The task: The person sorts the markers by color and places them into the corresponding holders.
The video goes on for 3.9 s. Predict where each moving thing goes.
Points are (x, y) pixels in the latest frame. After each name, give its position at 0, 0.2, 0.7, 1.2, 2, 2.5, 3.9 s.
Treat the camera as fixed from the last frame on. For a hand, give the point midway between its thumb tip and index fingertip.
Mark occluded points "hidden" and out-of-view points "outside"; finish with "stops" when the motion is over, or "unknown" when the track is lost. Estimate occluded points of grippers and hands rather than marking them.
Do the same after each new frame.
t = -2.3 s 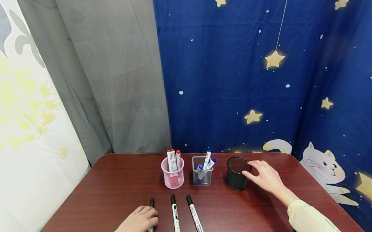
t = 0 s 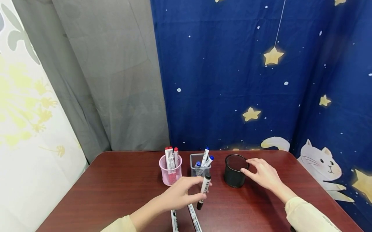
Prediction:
black-capped white marker: (204, 191) (208, 184) (225, 170) (232, 158) (233, 149) (232, 160) (238, 166)
left hand: (206, 193) (211, 185) (226, 171) (233, 158) (235, 147) (234, 149) (218, 185)

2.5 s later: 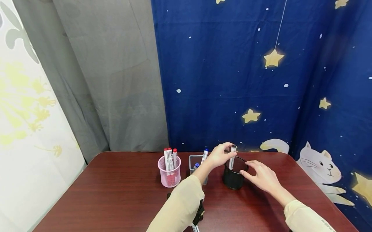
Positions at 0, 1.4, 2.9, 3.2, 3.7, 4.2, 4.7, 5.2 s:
black-capped white marker: (231, 162) (237, 168) stops
black-capped white marker: (172, 215) (172, 215) (172, 214) (170, 215) (173, 219) (183, 216) (198, 215) (213, 213)
left hand: (234, 151) (217, 187) (170, 220) (170, 222) (172, 221) (181, 217) (197, 218) (214, 216)

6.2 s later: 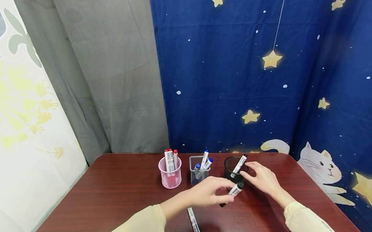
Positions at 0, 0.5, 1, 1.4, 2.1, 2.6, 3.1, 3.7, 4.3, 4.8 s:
black-capped white marker: (232, 194) (233, 176) (232, 164) (231, 158) (231, 153) (231, 156) (229, 167) (235, 167) stops
left hand: (232, 197) (234, 176) (233, 162) (232, 156) (231, 150) (231, 152) (231, 151) (228, 159) (215, 196) (201, 220)

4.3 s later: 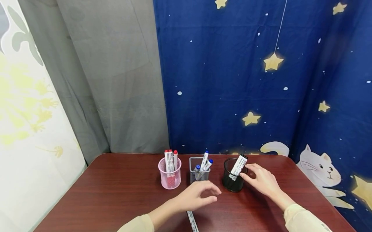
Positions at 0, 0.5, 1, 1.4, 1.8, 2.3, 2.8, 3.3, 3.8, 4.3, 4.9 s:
black-capped white marker: (191, 217) (191, 217) (191, 217) (191, 217) (191, 217) (193, 219) (197, 226) (207, 227) (219, 216) (228, 202) (233, 188)
left hand: (215, 198) (201, 221) (192, 226) (194, 223) (193, 224) (192, 226) (198, 228) (207, 229) (217, 218) (225, 202) (231, 185)

